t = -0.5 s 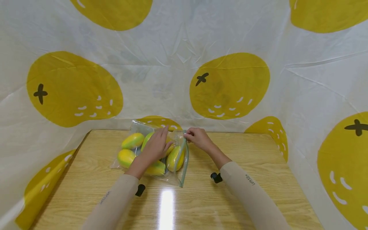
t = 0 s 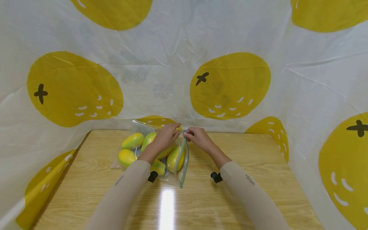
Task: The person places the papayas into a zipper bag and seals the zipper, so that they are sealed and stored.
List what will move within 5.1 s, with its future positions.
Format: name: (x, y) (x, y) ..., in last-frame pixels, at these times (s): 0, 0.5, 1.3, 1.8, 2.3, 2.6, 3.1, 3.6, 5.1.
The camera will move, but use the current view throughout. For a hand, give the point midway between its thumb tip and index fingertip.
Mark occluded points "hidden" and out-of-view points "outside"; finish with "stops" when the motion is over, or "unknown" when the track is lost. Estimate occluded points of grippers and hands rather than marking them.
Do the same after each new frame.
clear zipper bag of papayas: (154, 154) (154, 154) (153, 154) (158, 154) (164, 156) (168, 157) (172, 158) (173, 159) (176, 160)
left hand: (184, 130) (187, 133) (184, 129) (183, 127) (183, 125) (185, 126) (189, 124) (190, 123) (194, 129)
right hand: (188, 137) (188, 137) (187, 141) (191, 146) (197, 152) (202, 155) (207, 159) (213, 166) (214, 152)

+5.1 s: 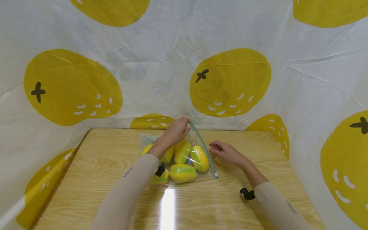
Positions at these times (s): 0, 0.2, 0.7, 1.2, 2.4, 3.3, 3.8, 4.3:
clear zipper bag of papayas: (176, 158) (176, 159) (176, 159) (175, 158) (190, 157) (195, 154) (196, 150) (194, 148)
left hand: (194, 126) (193, 127) (173, 128) (149, 141) (164, 146) (173, 143) (175, 140) (174, 139)
right hand: (214, 149) (209, 145) (207, 145) (207, 146) (224, 147) (229, 143) (226, 141) (224, 138)

